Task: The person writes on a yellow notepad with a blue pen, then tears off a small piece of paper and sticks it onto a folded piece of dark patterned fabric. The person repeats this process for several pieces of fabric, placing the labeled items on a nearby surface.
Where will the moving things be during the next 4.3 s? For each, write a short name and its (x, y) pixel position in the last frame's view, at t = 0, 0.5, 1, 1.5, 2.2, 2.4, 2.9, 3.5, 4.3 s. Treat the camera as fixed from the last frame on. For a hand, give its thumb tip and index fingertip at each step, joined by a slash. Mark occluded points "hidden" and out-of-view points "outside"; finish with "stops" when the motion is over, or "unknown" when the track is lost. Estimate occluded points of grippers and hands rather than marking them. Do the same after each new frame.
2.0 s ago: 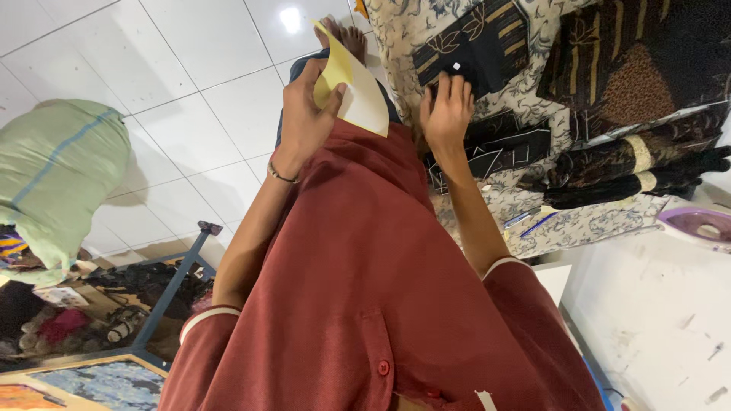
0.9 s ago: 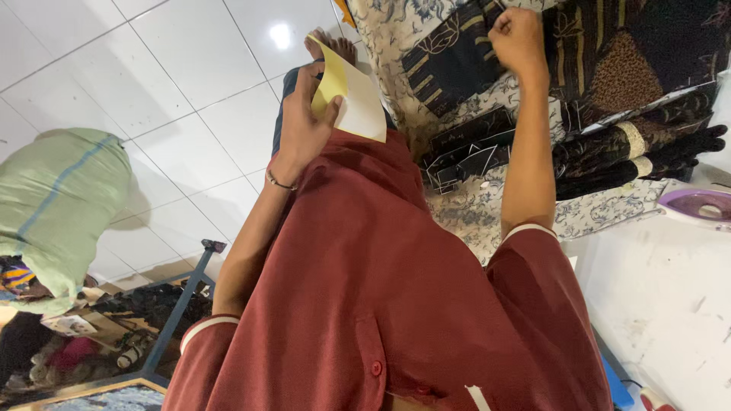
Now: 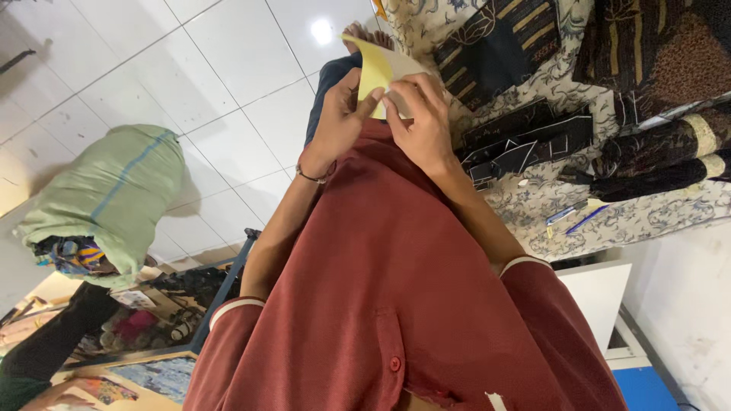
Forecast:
dark gold-striped fabric piece: (477, 62) (477, 62) (477, 62) (477, 62) (477, 62) (477, 62) (476, 58) (531, 29) (523, 28)
small white label: hidden hidden (391, 100) (471, 71) (474, 62) (474, 62) (474, 62) hidden hidden
left hand: (379, 90)/(381, 87) (381, 98)/(370, 52) (386, 101)/(372, 45) (364, 93)/(341, 38) (363, 93)/(340, 38) (363, 92)/(339, 38) (362, 92)/(336, 39) (363, 95)/(357, 85) (375, 94)/(366, 66)
right hand: (388, 101)/(394, 88) (390, 99)/(396, 90) (395, 101)/(397, 91) (469, 76)/(471, 75) (459, 88)/(469, 70) (453, 96)/(465, 79) (466, 90)/(470, 85) (543, 27)/(545, 30) (381, 97)/(385, 89)

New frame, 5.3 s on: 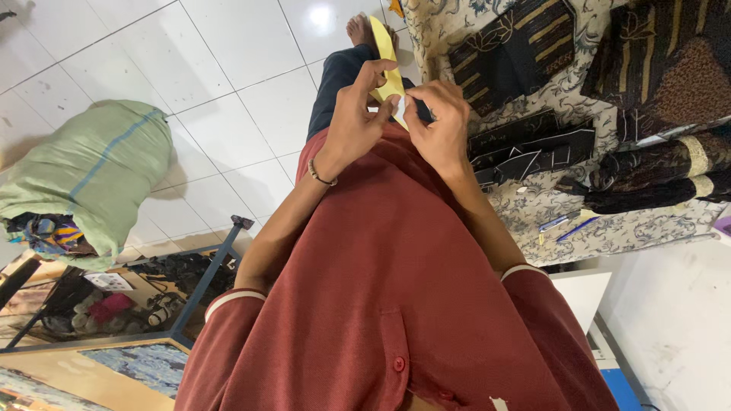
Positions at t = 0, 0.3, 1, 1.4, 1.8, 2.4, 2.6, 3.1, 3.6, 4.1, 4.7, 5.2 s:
yellow sheet of white labels: (388, 69) (396, 70) (405, 84) (405, 84) (392, 82) (393, 79) (396, 79) (398, 61) (387, 66) (391, 72) (397, 74) (397, 74)
dark gold-striped fabric piece: (491, 66) (491, 66) (491, 66) (491, 66) (494, 65) (536, 47) (550, 29) stops
small white label: (402, 100) (407, 99) (470, 79) (498, 70) (498, 70) hidden hidden hidden hidden hidden hidden hidden
small white label: hidden hidden hidden hidden hidden hidden hidden hidden hidden (405, 108) (459, 85) (491, 72)
left hand: (399, 96)/(393, 61) (399, 97)/(395, 61) (383, 92)/(379, 61) (383, 91)/(380, 68) (381, 92)/(377, 77) (393, 98)/(384, 77) (395, 98)/(386, 77) (395, 94)/(390, 76) (398, 99)/(402, 70) (402, 105)/(410, 62) (373, 92)/(382, 64) (374, 93)/(379, 69)
right hand: (408, 98)/(411, 92) (414, 96)/(417, 91) (498, 65)/(499, 71) (460, 100)/(473, 92) (477, 93)/(478, 90) (539, 56)/(541, 57) (574, 24)/(571, 29) (419, 104)/(426, 92) (403, 101)/(409, 93) (408, 105)/(413, 98) (491, 79)/(492, 81) (484, 84)/(487, 77)

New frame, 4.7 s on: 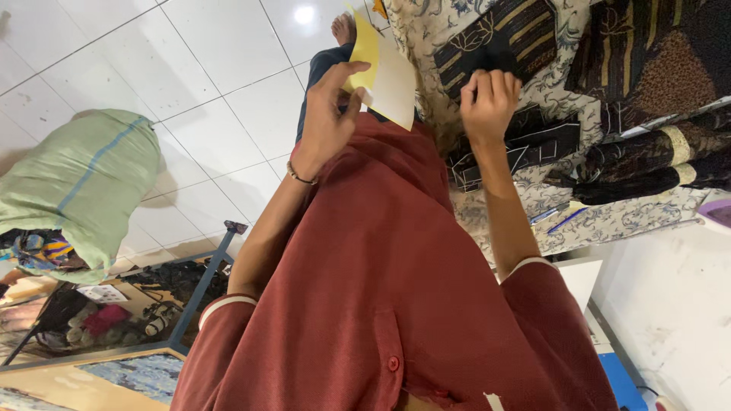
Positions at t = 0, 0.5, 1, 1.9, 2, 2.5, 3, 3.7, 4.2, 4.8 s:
yellow sheet of white labels: (383, 73) (383, 74) (380, 70) (380, 73) (380, 73) (381, 73) (383, 72) (384, 70) (366, 61) (365, 59)
dark gold-striped fabric piece: (475, 55) (475, 55) (474, 57) (521, 29) (522, 25) (520, 26) (523, 28) stops
small white label: (445, 83) (476, 69) (476, 65) hidden hidden hidden hidden hidden hidden hidden
left hand: (360, 92)/(368, 64) (361, 93)/(365, 69) (359, 91)/(360, 77) (362, 96)/(361, 80) (362, 95)/(360, 80) (365, 95)/(364, 80) (365, 96)/(363, 81) (372, 95)/(367, 75) (381, 98)/(378, 79) (380, 101)/(382, 77)
right hand: (476, 76)/(477, 79) (469, 82)/(472, 75) (455, 89)/(461, 86) (547, 22)/(545, 30) (535, 32)/(540, 34) (513, 44)/(526, 47) (534, 39)/(544, 44) (476, 63)/(488, 49) (385, 99)/(388, 90) (390, 102)/(393, 94)

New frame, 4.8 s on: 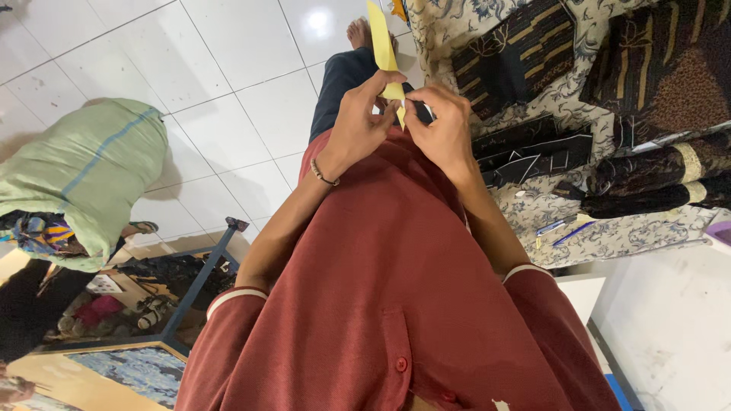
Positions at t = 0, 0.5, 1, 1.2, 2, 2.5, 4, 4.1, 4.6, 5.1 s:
yellow sheet of white labels: (386, 59) (393, 60) (390, 77) (385, 77) (390, 79) (392, 87) (390, 78) stops
dark gold-striped fabric piece: (492, 71) (492, 71) (492, 71) (492, 71) (493, 60) (516, 58) (563, 46) stops
small white label: (403, 103) (406, 105) (478, 77) (497, 70) (494, 64) hidden hidden hidden hidden hidden
left hand: (398, 102)/(402, 78) (399, 104)/(403, 80) (385, 101)/(388, 81) (388, 101)/(390, 83) (385, 94)/(388, 81) (383, 95)/(387, 83) (393, 98)/(394, 78) (393, 98)/(394, 78) (400, 101)/(395, 76) (402, 104)/(399, 81)
right hand: (408, 103)/(411, 96) (414, 102)/(416, 96) (495, 84)/(496, 87) (498, 73)/(499, 77) (474, 87)/(480, 77) (501, 83)/(503, 81) (401, 103)/(407, 93) (401, 103)/(407, 95) (404, 109)/(408, 103) (415, 104)/(417, 98)

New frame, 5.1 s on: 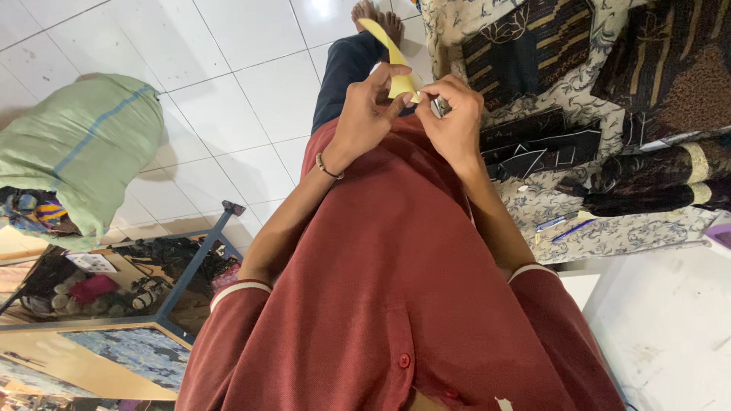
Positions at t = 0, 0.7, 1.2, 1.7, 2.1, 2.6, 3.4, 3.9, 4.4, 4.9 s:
yellow sheet of white labels: (396, 64) (399, 78) (400, 78) (397, 94) (421, 92) (428, 80) (414, 76) (410, 76) (407, 68) (408, 75)
dark gold-striped fabric piece: (505, 57) (505, 57) (505, 57) (505, 57) (505, 57) (516, 68) (531, 83) (540, 72) (595, 48) (555, 56)
small white label: (416, 98) (484, 84) (540, 72) (540, 72) (540, 72) (540, 72) (540, 72) (540, 72) hidden hidden
left hand: (410, 95)/(408, 71) (398, 94)/(396, 72) (396, 93)/(395, 71) (386, 93)/(370, 102) (386, 96)/(362, 65) (414, 69)/(405, 54) (402, 75)/(392, 68) stops
right hand: (423, 95)/(425, 90) (512, 57)/(515, 54) (482, 86)/(493, 68) (416, 58)/(400, 54) (439, 80)/(435, 71) (486, 80)/(494, 57) (514, 103)/(519, 98) (529, 88)/(531, 86) (588, 61)/(595, 69) (590, 65)/(619, 57)

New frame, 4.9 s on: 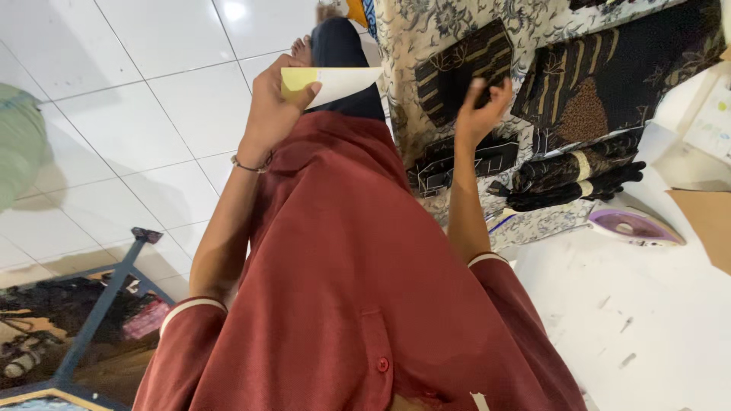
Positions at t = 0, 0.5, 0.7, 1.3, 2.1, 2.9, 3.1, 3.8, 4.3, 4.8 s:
yellow sheet of white labels: (327, 82) (356, 84) (353, 82) (336, 89) (309, 90) (329, 75) (303, 75) (300, 77) (308, 72) (318, 74)
dark gold-striped fabric piece: (443, 87) (443, 87) (443, 87) (443, 87) (443, 87) (443, 87) (443, 87) (398, 83) (445, 62) (425, 57)
small white label: hidden hidden hidden (351, 84) (419, 80) (404, 82) (404, 82) (404, 82) hidden hidden
left hand: (318, 84)/(307, 78) (336, 84)/(334, 72) (344, 90)/(348, 75) (338, 94)/(343, 71) (301, 75)/(294, 59) (315, 87)/(306, 67) (288, 77)/(278, 60) (284, 75)/(275, 61) (289, 75)/(280, 60) (306, 80)/(296, 64)
right hand: (486, 84)/(507, 79) (369, 103)/(375, 95) (352, 83)/(362, 74) (359, 90)/(359, 79) (417, 88)/(419, 87) (330, 91)/(335, 77) (367, 95)/(373, 82) (409, 104)/(410, 100) (467, 77)/(467, 73) (325, 96)/(333, 86)

